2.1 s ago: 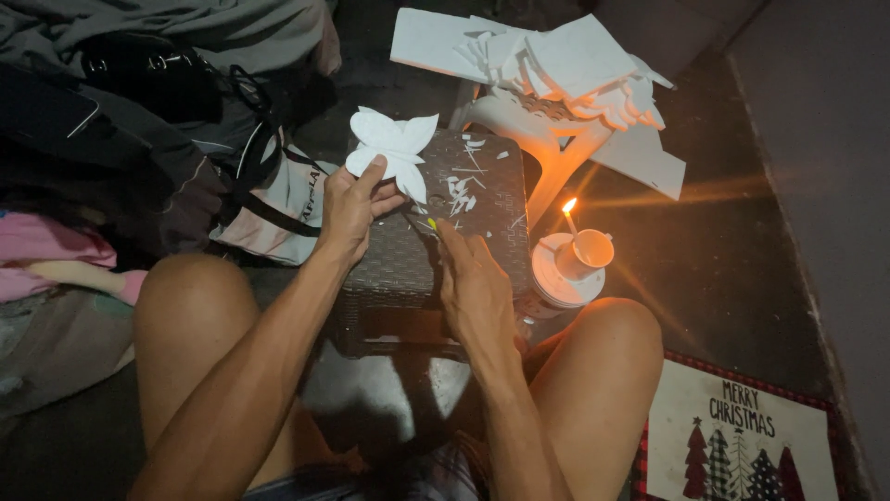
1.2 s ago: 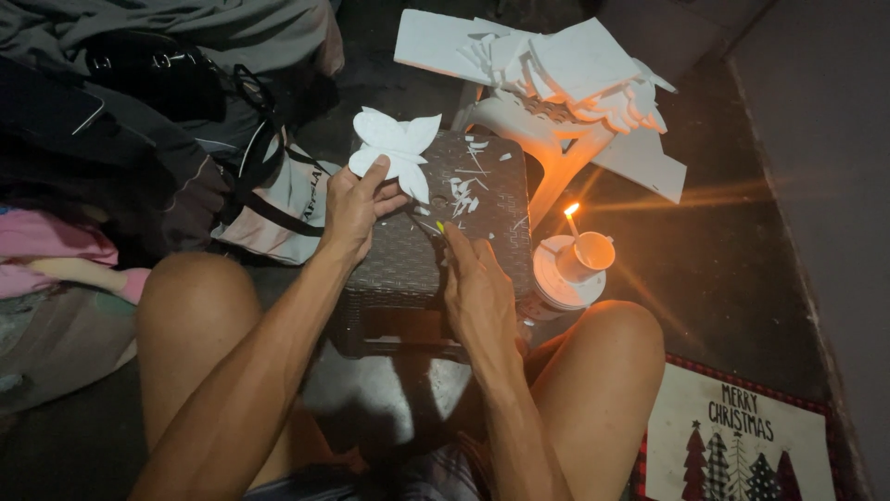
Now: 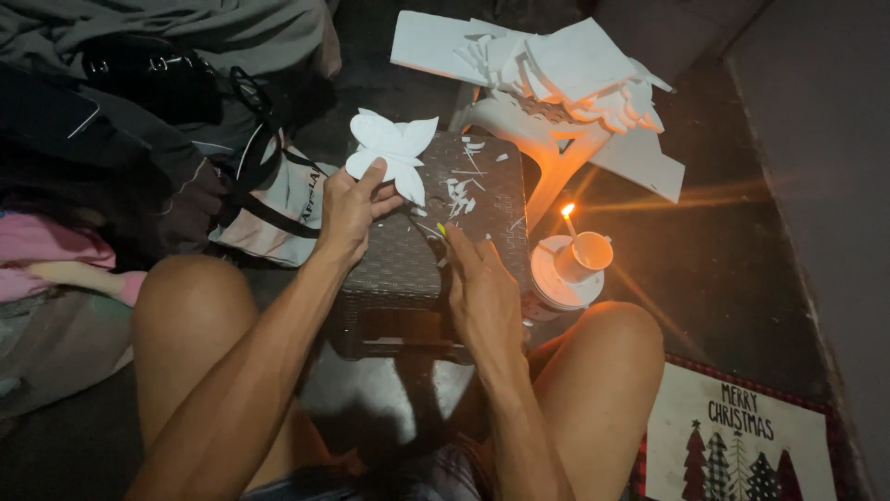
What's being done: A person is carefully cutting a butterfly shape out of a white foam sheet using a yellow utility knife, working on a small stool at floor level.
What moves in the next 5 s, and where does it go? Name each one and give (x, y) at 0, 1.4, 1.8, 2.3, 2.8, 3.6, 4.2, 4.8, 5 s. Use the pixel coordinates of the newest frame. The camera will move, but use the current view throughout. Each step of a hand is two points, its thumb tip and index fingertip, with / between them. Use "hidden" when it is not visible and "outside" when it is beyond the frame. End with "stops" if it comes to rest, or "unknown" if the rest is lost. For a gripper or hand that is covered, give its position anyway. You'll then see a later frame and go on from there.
yellow utility knife: (442, 230) (434, 222) (425, 226) (419, 225) (422, 222) (417, 226) stops
right hand: (459, 267)/(448, 228) (436, 249)/(436, 220) (425, 260)/(429, 225) (419, 266)/(426, 227) (424, 264)/(430, 222) (414, 274)/(424, 227) stops

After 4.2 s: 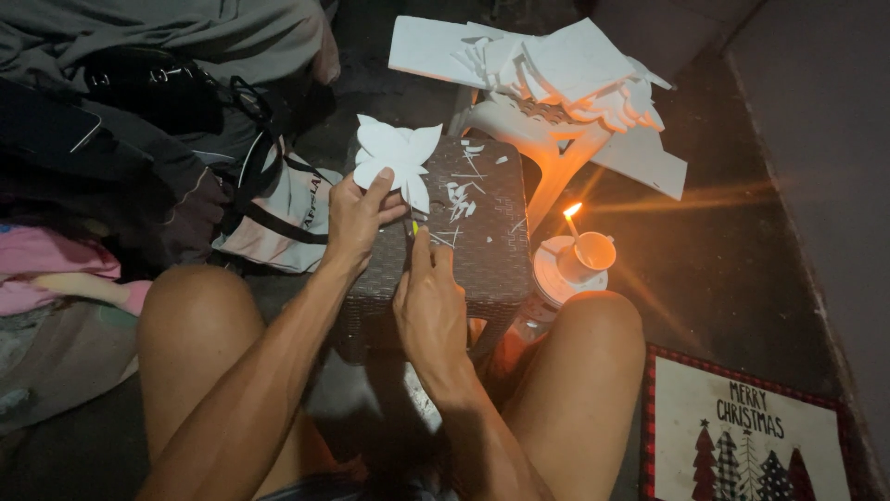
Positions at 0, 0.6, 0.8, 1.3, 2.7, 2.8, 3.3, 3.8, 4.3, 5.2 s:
yellow utility knife: (416, 228) (417, 227) (414, 228) (416, 228) (418, 232) (420, 234) (439, 235) (446, 224) (428, 200) (489, 206)
right hand: (414, 277)/(423, 229) (414, 275)/(424, 227) (413, 277)/(422, 230) (416, 277)/(422, 229) (417, 279)/(426, 232) (424, 281)/(429, 235) (443, 279)/(443, 234) (444, 244)/(441, 228) (425, 218)/(430, 190) (464, 209)/(465, 223)

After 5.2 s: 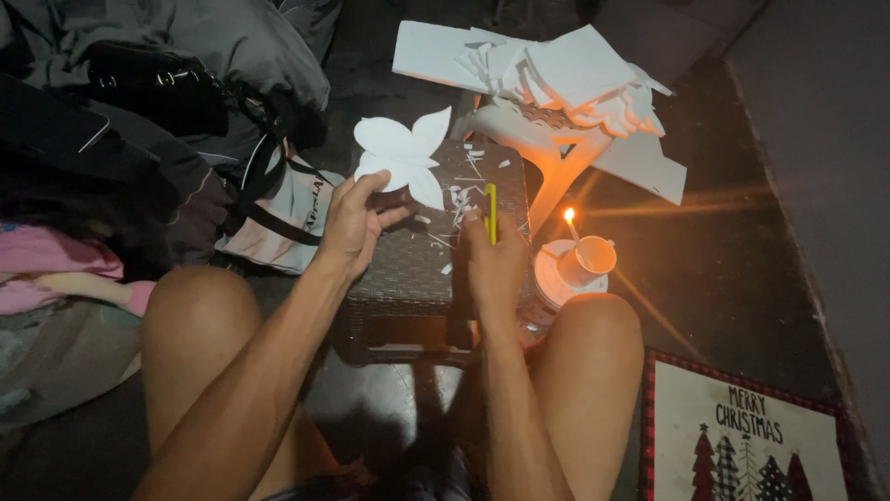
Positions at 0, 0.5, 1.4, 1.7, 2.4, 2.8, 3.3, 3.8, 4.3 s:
yellow utility knife: (492, 212) (456, 220) (435, 240) (432, 243) (434, 247) (433, 244) (456, 234) (438, 243) (431, 245)
right hand: (467, 214)/(467, 228) (460, 240)/(448, 229) (438, 257)/(431, 241) (435, 257)/(428, 242) (436, 260)/(432, 248) (435, 257)/(432, 247) (463, 254)/(451, 242) (441, 258)/(435, 247) (433, 261)/(433, 244)

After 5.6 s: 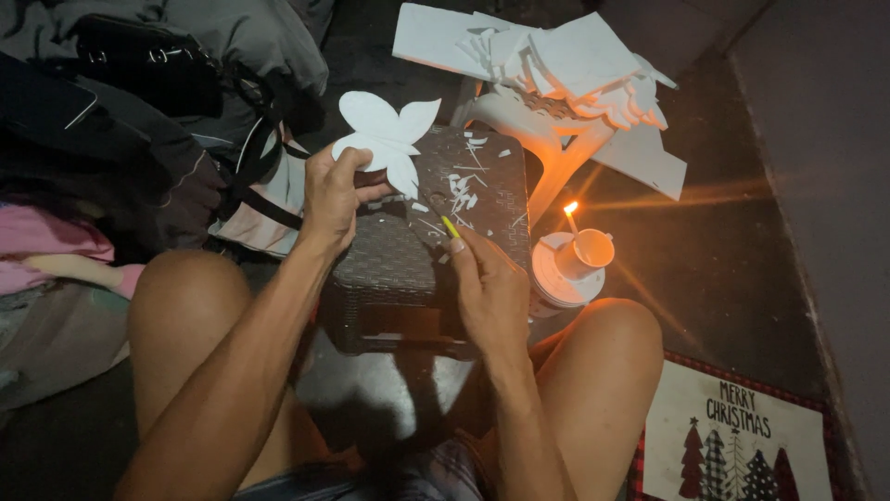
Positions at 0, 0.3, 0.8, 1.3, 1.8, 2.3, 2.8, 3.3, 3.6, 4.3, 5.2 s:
left hand: (373, 147)/(377, 151) (379, 153)/(382, 159) (376, 151)/(381, 155) (376, 146)/(379, 150) (381, 150)/(385, 156) (382, 156)/(385, 167) (383, 157)/(384, 168) (383, 162)/(384, 168) (388, 159)/(390, 166) stops

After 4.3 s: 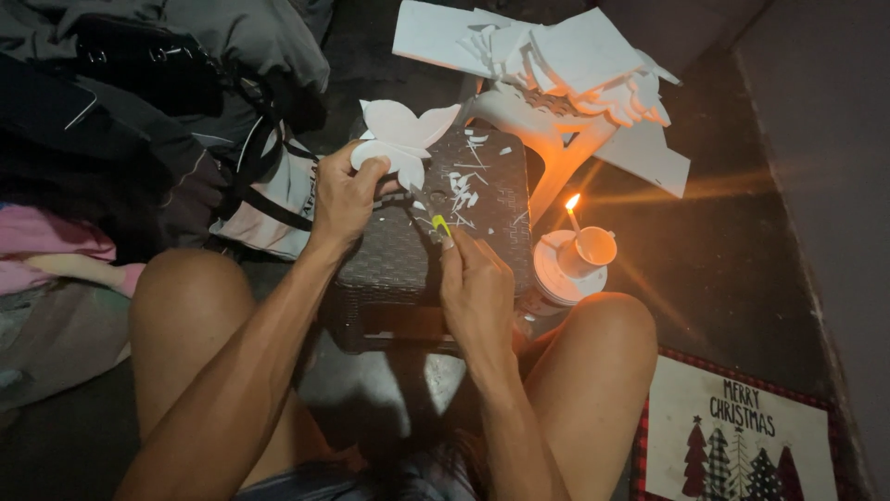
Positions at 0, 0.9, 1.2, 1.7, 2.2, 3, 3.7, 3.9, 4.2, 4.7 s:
white foam butterfly: (400, 143) (399, 145) (398, 145) (398, 145) (388, 127) (436, 179) (428, 170) (440, 182) (440, 195) (415, 150)
yellow utility knife: (442, 225) (439, 226) (440, 223) (439, 228) (486, 224) (509, 161) (486, 164) (496, 165) (505, 158) (467, 223)
left hand: (388, 159)/(393, 166) (388, 160)/(394, 164) (390, 161)/(395, 165) (390, 161)/(394, 168) (363, 141)/(380, 148) (406, 178)/(410, 175) (429, 200)/(418, 185) (396, 158)/(412, 169) (418, 209)/(415, 208) (406, 174)/(405, 169)
right hand: (449, 246)/(441, 231) (445, 245)/(440, 232) (445, 244)/(442, 227) (442, 248)/(438, 233) (473, 229)/(476, 218) (491, 168)/(504, 150) (471, 177)/(489, 170) (477, 173)/(496, 160) (495, 162)/(504, 156) (467, 242)/(464, 232)

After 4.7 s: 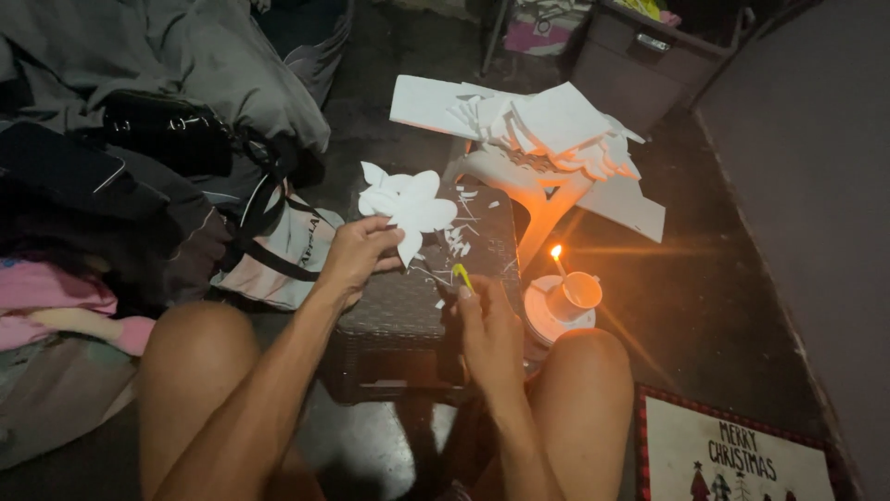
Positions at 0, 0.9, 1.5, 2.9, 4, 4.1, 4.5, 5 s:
white foam butterfly: (413, 210) (411, 213) (413, 212) (404, 208) (394, 204) stops
yellow utility knife: (463, 276) (447, 271) (441, 269) (433, 271) (413, 285) (420, 288) (421, 253) (416, 258)
right hand: (463, 293)/(460, 284) (449, 290)/(446, 269) (441, 287)/(441, 268) (433, 288)/(435, 270) (411, 303)/(412, 285) (419, 308)/(420, 288) (423, 283)/(426, 251) (423, 289)/(423, 256)

